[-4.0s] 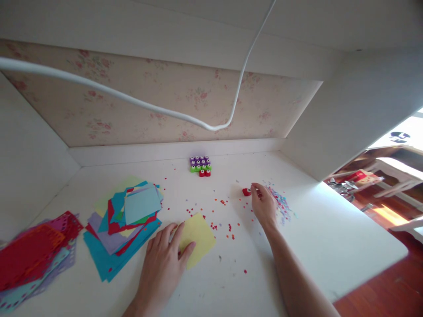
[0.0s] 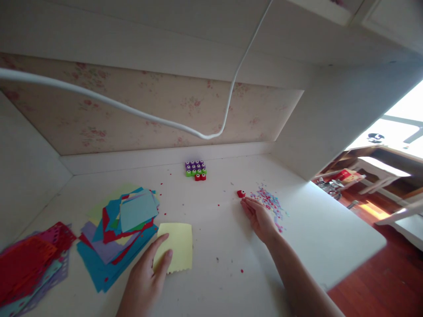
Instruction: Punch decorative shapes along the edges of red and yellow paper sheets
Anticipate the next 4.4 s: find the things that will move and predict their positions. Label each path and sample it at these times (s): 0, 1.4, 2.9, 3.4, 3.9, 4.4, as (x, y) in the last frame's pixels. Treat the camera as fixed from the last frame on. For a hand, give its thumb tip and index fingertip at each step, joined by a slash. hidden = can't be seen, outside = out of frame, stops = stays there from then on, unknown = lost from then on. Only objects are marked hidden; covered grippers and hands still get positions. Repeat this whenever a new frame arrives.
yellow paper sheet: (173, 247) (199, 248) (218, 238) (204, 232) (199, 235) (197, 237)
red craft punch: (204, 177) (202, 189) (181, 246) (177, 242) stops
left hand: (170, 251)/(168, 237) (176, 266)/(193, 249) (180, 253)/(182, 242) (176, 250)/(176, 238) stops
right hand: (245, 200)/(243, 198) (206, 190)/(204, 185) (218, 234)/(220, 216) (210, 217)/(208, 218) (206, 220)/(203, 221) (205, 224)/(201, 224)

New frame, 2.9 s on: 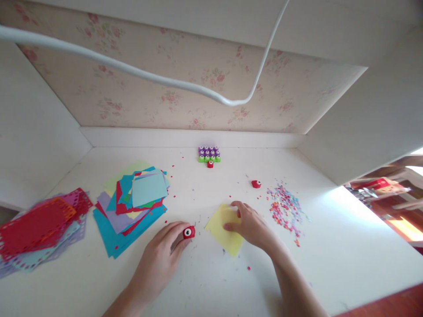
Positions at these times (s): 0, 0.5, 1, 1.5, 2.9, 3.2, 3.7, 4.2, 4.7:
yellow paper sheet: (226, 229) (214, 222) (208, 224) (206, 226) (202, 241) stops
red craft punch: (189, 232) (185, 227) (184, 227) (184, 227) (187, 222) (187, 223) (188, 224) (189, 223) (190, 226)
left hand: (187, 239)/(190, 228) (184, 235)/(184, 222) (182, 235)/(184, 222) (182, 234)/(185, 222) (182, 234)/(186, 223) (182, 235)/(186, 222) (181, 234)/(185, 222) (187, 223)/(189, 224) (190, 221)/(189, 229)
right hand: (227, 226)/(231, 208) (222, 208)/(219, 208) (217, 211)/(213, 210) (216, 215)/(212, 214) (208, 234)/(201, 228) (208, 233)/(201, 227) (208, 233)/(201, 227) (207, 236)/(202, 230) (207, 237)/(202, 231)

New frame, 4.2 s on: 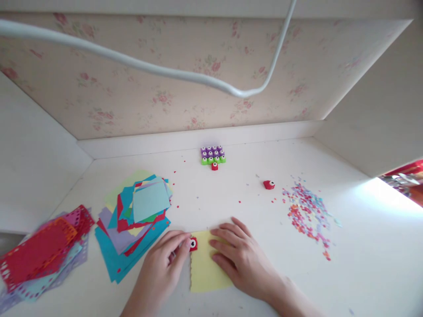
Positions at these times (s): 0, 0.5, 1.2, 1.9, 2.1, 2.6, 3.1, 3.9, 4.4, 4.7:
yellow paper sheet: (210, 261) (210, 261) (210, 261) (210, 261) (210, 261) (220, 260) (226, 252) (222, 254) stops
red craft punch: (192, 244) (194, 246) (190, 252) (187, 249) (187, 249) (195, 254) (190, 251) (197, 258) (281, 190) (281, 186)
left hand: (190, 242)/(194, 241) (194, 239)/(194, 247) (191, 241)/(188, 252) (187, 253)/(198, 242) (187, 253)/(197, 242) (193, 258)/(199, 245) (189, 257)/(194, 243) (193, 260)/(193, 237) (193, 264)/(194, 247) (192, 263)/(199, 255)
right hand: (216, 256)/(209, 248) (216, 257)/(210, 250) (215, 260)/(209, 253) (217, 255)/(209, 244) (218, 254)/(209, 238) (223, 234)/(223, 227) (229, 225)/(229, 216) (202, 276)/(192, 252) (287, 189)/(283, 184) (283, 184)/(280, 183)

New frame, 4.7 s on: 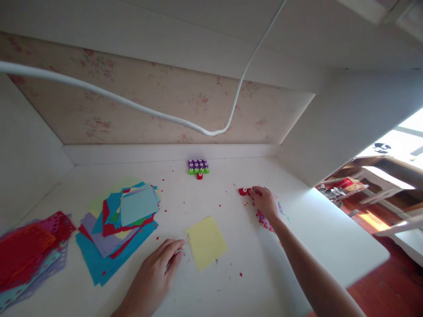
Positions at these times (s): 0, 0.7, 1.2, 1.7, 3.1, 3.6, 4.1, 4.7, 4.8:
yellow paper sheet: (206, 243) (206, 243) (206, 243) (206, 243) (204, 238) (204, 244) (204, 245) (199, 248) (197, 252)
red craft punch: (200, 176) (200, 176) (199, 175) (172, 239) (178, 243) (179, 244) stops
left hand: (180, 254)/(186, 247) (181, 254)/(188, 252) (170, 248)/(177, 246) (173, 248)/(171, 229) (177, 251)/(177, 239) (177, 252)/(178, 239) (178, 252)/(180, 240) (180, 252)/(183, 239) (179, 253)/(183, 239)
right hand: (252, 190)/(251, 190) (251, 186)/(248, 183) (198, 177)/(196, 175) (176, 240)/(165, 230) (214, 220)/(213, 223) (211, 224)/(210, 226) (210, 226)/(209, 229) (207, 231)/(205, 224) (207, 234)/(205, 220)

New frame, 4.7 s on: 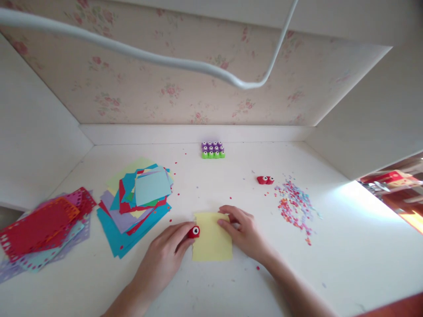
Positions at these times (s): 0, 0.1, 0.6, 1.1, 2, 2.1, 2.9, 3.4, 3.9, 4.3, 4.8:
red craft punch: (194, 232) (194, 232) (195, 226) (196, 225) (196, 225) (197, 224) (197, 232) (183, 235) (201, 236) (244, 192) (258, 186)
left hand: (192, 238)/(196, 225) (192, 239)/(195, 225) (191, 237)/(195, 226) (190, 237)/(194, 226) (191, 236)/(193, 222) (192, 230)/(194, 223) (195, 225)/(194, 232) (181, 229)/(185, 234) (199, 240)/(200, 219) (200, 243)/(205, 235) (197, 247)/(205, 249)
right hand: (222, 220)/(220, 211) (222, 223)/(220, 208) (216, 239)/(209, 226) (216, 238)/(209, 228) (215, 239)/(210, 229) (215, 239)/(209, 229) (215, 241)/(209, 232) (214, 243)/(210, 233) (211, 249)/(204, 226) (248, 192)/(245, 189) (259, 179)/(259, 176)

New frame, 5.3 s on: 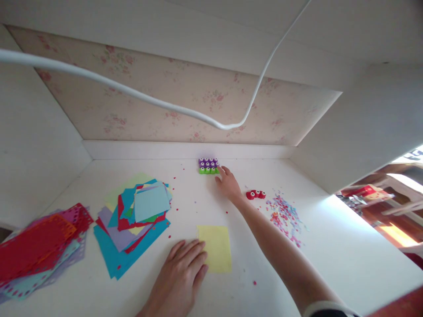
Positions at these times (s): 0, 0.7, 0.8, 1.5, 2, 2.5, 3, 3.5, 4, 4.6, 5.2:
green craft punch: (219, 171) (197, 239) (192, 249) (190, 241) (191, 242) (193, 242) stops
left hand: (203, 265)/(212, 256) (190, 253)/(193, 233) (193, 257)/(198, 238) (188, 248)/(189, 237) (189, 248)/(190, 237) (189, 248)/(192, 236) (189, 248)/(193, 237) (189, 247)/(193, 236) (189, 247)/(192, 237) (192, 250)/(196, 236) (191, 250)/(195, 239)
right hand: (218, 177)/(217, 168) (203, 244)/(194, 221) (198, 257)/(186, 233) (222, 225)/(221, 228) (222, 223)/(222, 226) (222, 224)/(222, 226) (222, 224)/(222, 227) (222, 224)/(222, 227) (222, 224)/(222, 227) (218, 230)/(217, 226) (213, 245)/(208, 236)

